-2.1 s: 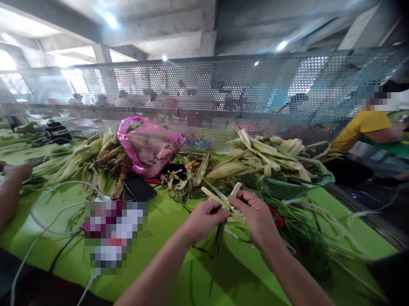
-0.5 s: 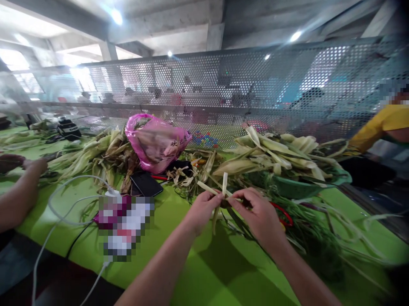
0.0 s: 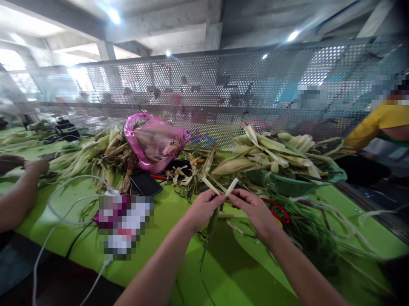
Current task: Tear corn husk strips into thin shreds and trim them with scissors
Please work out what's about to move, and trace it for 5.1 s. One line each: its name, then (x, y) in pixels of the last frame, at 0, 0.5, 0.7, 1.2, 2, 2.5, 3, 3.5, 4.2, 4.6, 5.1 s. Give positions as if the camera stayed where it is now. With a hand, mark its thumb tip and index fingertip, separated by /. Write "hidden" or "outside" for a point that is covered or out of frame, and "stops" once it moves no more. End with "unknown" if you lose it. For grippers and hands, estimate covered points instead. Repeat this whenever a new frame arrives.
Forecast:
knotted corn husk strips: (222, 198) (230, 198) (230, 198) (233, 202) (220, 195) (214, 192) (218, 193) (224, 196) (222, 196) (223, 195) (222, 192)
left hand: (229, 196)/(227, 201) (237, 205)/(238, 211) (236, 205)/(239, 212) (240, 211)/(243, 219) (222, 192)/(226, 198) (220, 190)/(222, 191) (226, 193)/(226, 195) (230, 198)/(229, 202) (224, 201)/(224, 208) (225, 197)/(226, 204) (221, 190)/(222, 198)
right hand: (228, 195)/(226, 196) (231, 194)/(232, 198) (232, 193)/(232, 197) (227, 198)/(232, 200) (226, 197)/(228, 198) (221, 210)/(208, 206) (224, 203)/(221, 201) (229, 194)/(232, 196) (227, 198)/(227, 202) (230, 196)/(231, 194) (228, 195)/(227, 192)

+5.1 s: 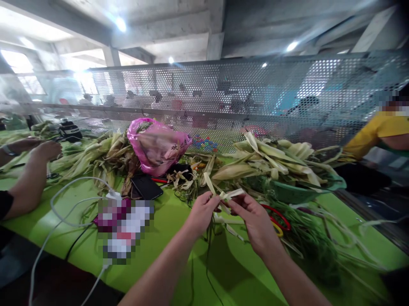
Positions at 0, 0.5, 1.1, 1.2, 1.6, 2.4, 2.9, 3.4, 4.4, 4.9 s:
knotted corn husk strips: (223, 198) (224, 204) (223, 203) (224, 202) (227, 204) (223, 207) (225, 206) (224, 208) (225, 206) (228, 204)
left hand: (222, 196)/(223, 203) (229, 210)/(231, 214) (224, 197)/(223, 211) (223, 197)/(222, 211) (231, 207)/(226, 218) (223, 216)/(223, 212) (224, 210)/(224, 209) (222, 210)/(227, 213) (224, 209)/(225, 215) (225, 207)/(230, 209)
right hand: (229, 201)/(228, 198) (227, 204)/(226, 204) (229, 200)/(229, 204) (231, 199)/(231, 203) (230, 202)/(228, 199) (226, 208)/(224, 207) (231, 206)/(231, 213) (228, 211)/(231, 218) (232, 205)/(228, 203) (232, 202)/(232, 196)

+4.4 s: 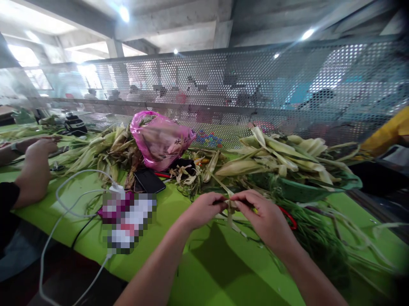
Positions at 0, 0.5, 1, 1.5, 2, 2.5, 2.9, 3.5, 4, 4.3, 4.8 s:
knotted corn husk strips: (229, 202) (232, 200) (231, 197) (232, 195) (233, 195) (238, 193) (235, 194) (233, 197) (235, 197) (235, 202) (244, 208)
left hand: (228, 206)/(229, 211) (229, 203)/(234, 205) (228, 197)/(231, 196) (228, 195)/(230, 196) (228, 200)/(231, 204) (226, 199)/(223, 209) (227, 199)/(232, 196) (232, 196)/(230, 207) (235, 202)/(240, 202) (233, 210)/(244, 207) (244, 219)/(251, 222)
right hand: (237, 202)/(232, 199) (236, 199)/(237, 192) (237, 199)/(237, 204) (242, 194)/(241, 199) (231, 198)/(233, 194) (239, 193)/(241, 192) (236, 196)/(238, 195) (241, 196)/(239, 196) (244, 195)/(244, 199) (239, 197)/(234, 197) (244, 192)/(241, 193)

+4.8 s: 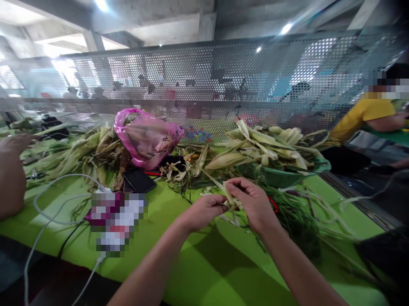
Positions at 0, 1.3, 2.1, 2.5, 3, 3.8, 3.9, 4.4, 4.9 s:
knotted corn husk strips: (229, 198) (215, 186) (223, 198) (231, 197) (222, 191) (219, 191) (218, 189) (217, 188) (220, 192)
left hand: (230, 208)/(237, 210) (217, 190)/(217, 192) (224, 205)/(231, 206) (236, 209)/(239, 214) (224, 191)/(225, 195) (223, 191)/(220, 191) (221, 189)/(217, 190) (217, 187)/(217, 192) (225, 194)/(228, 193)
right hand: (228, 183)/(227, 184) (224, 188)/(227, 198) (222, 192)/(221, 189) (224, 187)/(228, 189) (224, 188)/(223, 189) (228, 184)/(224, 188) (224, 188)/(224, 194) (220, 190)/(222, 196) (226, 187)/(226, 191)

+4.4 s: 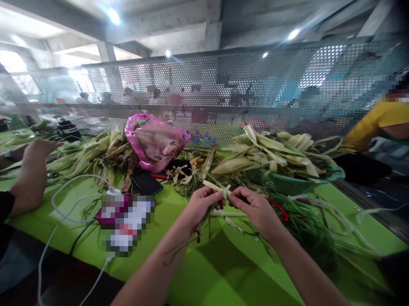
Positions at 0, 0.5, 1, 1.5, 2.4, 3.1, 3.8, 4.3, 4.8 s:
knotted corn husk strips: (224, 193) (228, 197) (229, 200) (226, 197) (223, 194) (220, 197) (214, 196) stops
left hand: (225, 193)/(224, 197) (233, 200)/(235, 199) (237, 212)/(235, 216) (234, 200)/(234, 201) (221, 191)/(221, 198) (223, 194)/(219, 197) (219, 190)/(217, 191) (221, 191)/(219, 192) (218, 187)/(218, 195)
right hand: (228, 196)/(229, 201) (233, 193)/(234, 197) (228, 197)/(230, 199) (232, 193)/(230, 195) (227, 197)/(228, 203) (230, 197)/(230, 201) (216, 204)/(216, 200) (214, 204)/(215, 204) (219, 202)/(223, 207)

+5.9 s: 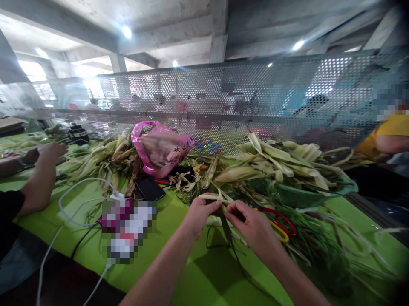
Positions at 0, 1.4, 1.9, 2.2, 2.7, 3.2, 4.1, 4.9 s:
knotted corn husk strips: (221, 203) (228, 208) (231, 211) (230, 208) (220, 206) (224, 203) (225, 203) (230, 206)
left hand: (226, 201)/(223, 199) (232, 209)/(229, 210) (237, 212)/(233, 213) (226, 201)/(233, 205) (226, 200)/(222, 202) (229, 208)/(226, 203) (227, 212)/(223, 203) (232, 215)/(230, 206)
right hand: (226, 211)/(228, 214) (234, 205)/(232, 202) (237, 200)/(237, 205) (236, 202)/(236, 204) (230, 203)/(228, 201) (232, 207)/(227, 202) (232, 206)/(232, 201) (236, 202)/(236, 204)

